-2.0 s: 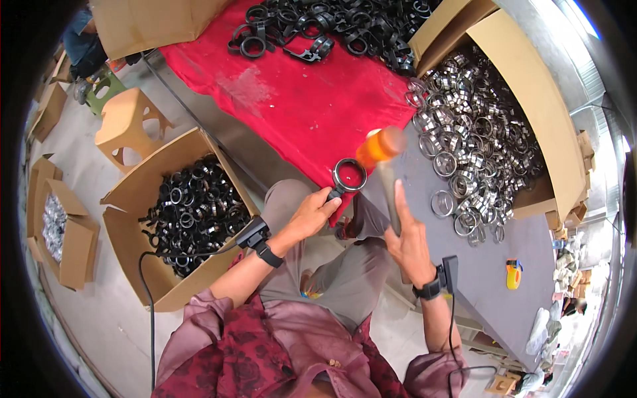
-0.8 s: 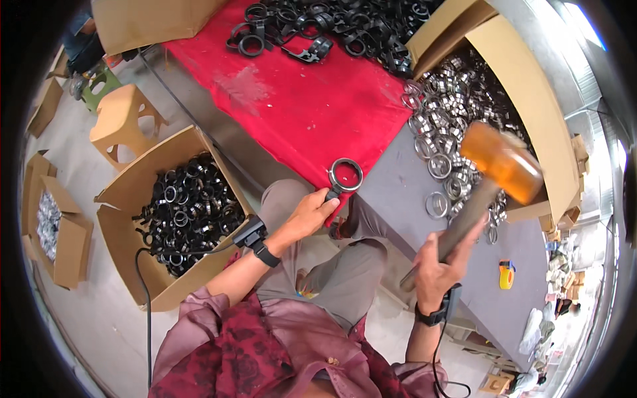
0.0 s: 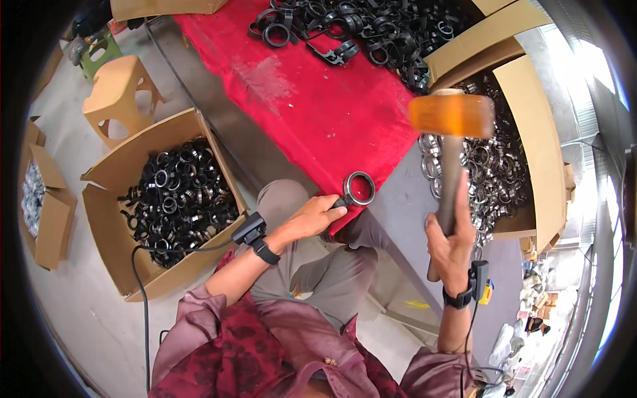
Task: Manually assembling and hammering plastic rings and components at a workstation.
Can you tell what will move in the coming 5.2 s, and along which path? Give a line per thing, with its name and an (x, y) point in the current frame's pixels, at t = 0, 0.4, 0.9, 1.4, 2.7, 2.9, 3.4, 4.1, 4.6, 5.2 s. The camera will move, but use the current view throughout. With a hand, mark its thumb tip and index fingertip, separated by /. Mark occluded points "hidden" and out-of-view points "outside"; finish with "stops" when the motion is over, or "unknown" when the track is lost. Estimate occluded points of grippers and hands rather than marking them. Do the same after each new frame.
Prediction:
orange-headed mallet: (451, 154) (466, 180) (438, 247) (411, 221) (411, 207) stops
black plastic ring with metal insert: (357, 189) (357, 189) (357, 186) (246, 149) hidden hidden hidden hidden hidden hidden
shiny metal ring: (436, 224) (436, 224) (436, 224) (436, 224) (369, 230) (359, 234) (336, 244) (314, 252) hidden hidden
left hand: (344, 209)/(331, 212) (343, 209)/(332, 214) (344, 205)/(334, 210) (244, 180)/(248, 186) (363, 227)/(367, 218) (357, 237)/(358, 223) (301, 226)/(305, 209) (289, 237)/(295, 207) (293, 229)/(310, 200) (297, 244)/(302, 222)
right hand: (435, 221)/(461, 172) (441, 242)/(473, 202) (404, 271)/(441, 263) (404, 260)/(433, 234) (404, 256)/(394, 202) (387, 246)/(387, 206) (360, 254)/(356, 242) (335, 278)/(336, 269) (288, 272)/(286, 267) (274, 257)/(273, 253)

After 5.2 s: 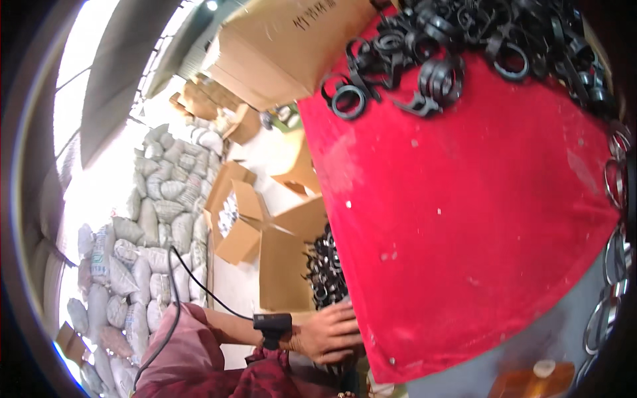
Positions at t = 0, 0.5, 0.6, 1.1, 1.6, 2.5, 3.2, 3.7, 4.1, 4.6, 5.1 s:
shiny metal ring: hidden hidden hidden hidden hidden (401, 381) outside outside outside outside outside
black plastic ring with tab: (432, 85) (432, 85) (432, 85) (432, 85) (432, 85) (432, 85) (432, 85) (432, 85) (432, 85) (432, 85) (440, 127)
black plastic ring with tab: (448, 80) (448, 80) (448, 80) (448, 80) (448, 80) (448, 80) (448, 80) (448, 80) (448, 80) (448, 80) (451, 122)
left hand: (347, 353)/(366, 336) (342, 347)/(358, 331) (341, 350)/(355, 336) (341, 344)/(355, 338) (343, 346)/(354, 335) (362, 362)/(378, 351) outside (315, 397)/outside (320, 389)/outside (420, 124)/(409, 91) (433, 171)/(436, 158)
right hand: (425, 340)/(429, 336) (420, 326)/(424, 322) (418, 325)/(422, 322) (414, 326)/(418, 323) (414, 328)/(418, 326) (384, 396)/(386, 395) outside outside/(357, 396) outside/(372, 390) outside outside

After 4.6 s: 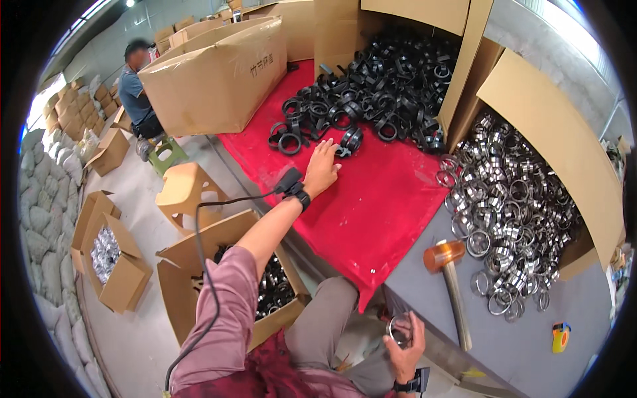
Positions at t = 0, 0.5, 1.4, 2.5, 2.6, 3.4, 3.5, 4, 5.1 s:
shiny metal ring: (401, 328) (392, 328) (394, 324) (335, 351) (335, 351) (337, 347) (338, 347) (341, 339) (373, 261)
black plastic ring with tab: (347, 144) (357, 164) (376, 311) (332, 350) (332, 350) (334, 348) (335, 348) (338, 340) (370, 264)
black plastic ring with tab: (354, 138) (364, 162) (374, 182) stops
left hand: (337, 164)/(335, 144) (349, 189)/(352, 181) (344, 301)/(344, 302) (316, 338)/(323, 335) (315, 338)/(323, 335) (319, 352)/(319, 337) (319, 349)/(319, 336) (325, 338)/(314, 331) (359, 267)/(349, 282)
right hand: (384, 337)/(410, 312) (376, 337)/(399, 313) (377, 335)/(417, 304) (329, 366)/(342, 333) (329, 366)/(342, 334) (329, 363)/(345, 332) (330, 361)/(346, 331) (330, 358)/(356, 322) (453, 304)/(466, 288)

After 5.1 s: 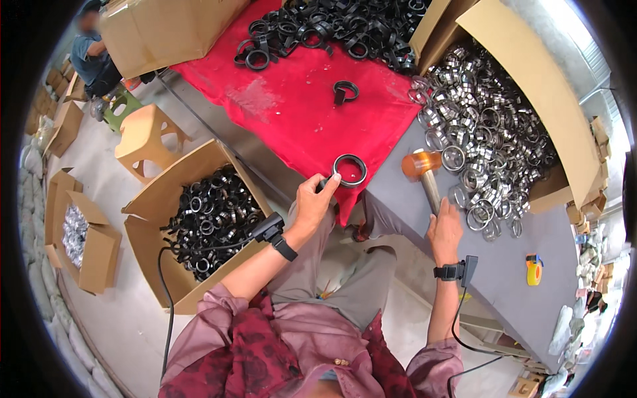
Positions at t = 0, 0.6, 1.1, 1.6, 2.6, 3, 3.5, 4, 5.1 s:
orange-headed mallet: (430, 186) (500, 194) (386, 155) (422, 141) (410, 203) (427, 206) (438, 202) stops
shiny metal ring: (349, 170) (352, 168) (358, 170) (356, 169) (279, 154) hidden hidden hidden hidden
black plastic ring with tab: (347, 172) (351, 170) (356, 172) (354, 172) (279, 157) hidden hidden hidden hidden
black plastic ring with tab: (345, 93) (345, 93) (345, 93) (345, 93) (345, 93) (345, 93) (321, 74) (340, 112) (329, 189)
shiny metal ring: hidden hidden hidden hidden hidden hidden hidden (439, 144) (346, 223)
left hand: (335, 177)/(326, 194) (341, 189)/(336, 195) (348, 191)/(344, 190) (346, 190)/(341, 190) (278, 184)/(279, 183) (308, 152)/(308, 137) (317, 98)/(319, 94) (327, 144)/(329, 130) (333, 215)/(332, 205)
right hand: (432, 217)/(443, 201) (436, 236)/(479, 205) (417, 207)/(418, 160) (430, 195)/(439, 144) (400, 247)/(419, 211) (422, 238)/(440, 210) (449, 208)/(456, 189) (444, 143)/(446, 136) (370, 230)/(372, 205)

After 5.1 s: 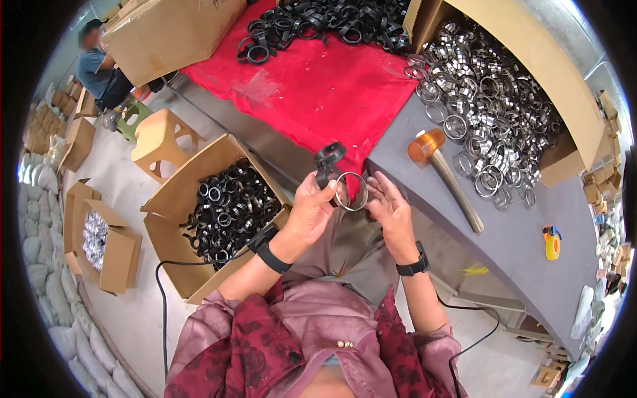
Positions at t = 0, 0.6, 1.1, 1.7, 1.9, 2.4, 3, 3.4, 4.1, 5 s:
black plastic ring with tab: (329, 157) (331, 172) (340, 190) (328, 230) (327, 234) (318, 244) (316, 244) (320, 245) (324, 243) (343, 214)
shiny metal ring: (350, 191) (355, 201) (346, 215) (331, 231) (329, 234) (322, 244) (320, 245) (322, 245) (326, 244) (345, 214)
left hand: (336, 182)/(335, 174) (349, 208)/(337, 189) (346, 227)/(340, 205) (307, 219)/(317, 231) (307, 219)/(316, 235) (299, 227)/(315, 237) (286, 198)/(311, 230) (293, 204)/(312, 239) (313, 239)/(312, 242) (330, 220)/(325, 227)
right hand: (373, 195)/(376, 175) (344, 217)/(363, 182) (348, 224)/(352, 201) (337, 251)/(332, 196) (335, 255)/(330, 199) (330, 264)/(320, 205) (326, 267)/(318, 204) (328, 266)/(322, 204) (332, 263)/(326, 201) (369, 212)/(371, 195)

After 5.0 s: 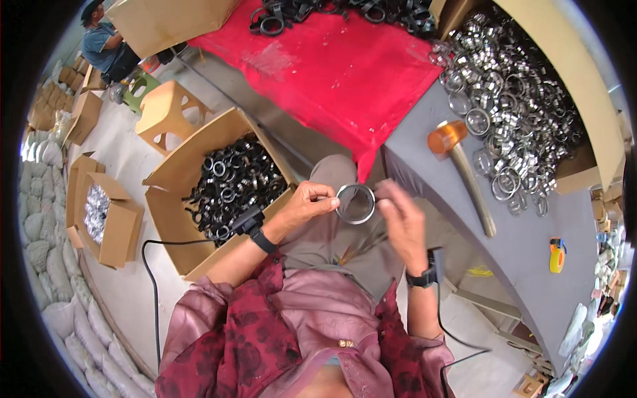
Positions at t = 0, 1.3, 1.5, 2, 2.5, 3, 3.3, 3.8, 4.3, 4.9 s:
orange-headed mallet: (463, 165) (445, 122) (479, 88) (418, 111) (453, 161) (472, 157) stops
black plastic ring with tab: (353, 203) (370, 132) (375, 131) (374, 130) (352, 130) hidden hidden hidden hidden hidden
shiny metal ring: (355, 203) (371, 129) (375, 128) (375, 129) (354, 127) hidden hidden hidden hidden hidden
shiny metal ring: (459, 102) (459, 102) (459, 102) (459, 102) (459, 102) (459, 102) (464, 107) (426, 123) (432, 127) (432, 121)
black plastic ring with tab: (272, 25) (272, 25) (272, 25) (272, 25) (272, 25) (272, 25) (272, 25) (277, 31) (351, 66) (386, 89)
left hand: (339, 207)/(332, 215) (362, 143)/(353, 146) (367, 151)/(361, 148) (368, 153)/(367, 150) (344, 150)/(344, 142) (276, 171)/(277, 163) (310, 133)/(313, 124) (282, 45)/(281, 41) (351, 85)/(351, 76) (383, 103)/(384, 77)
right hand: (382, 203)/(386, 185) (451, 184)/(464, 127) (451, 147)/(471, 94) (442, 173)/(428, 122) (448, 210)/(465, 167) (462, 144)/(468, 128) (460, 122)/(461, 119) (430, 148)/(429, 143) (426, 146)/(430, 140) (429, 141)/(430, 139)

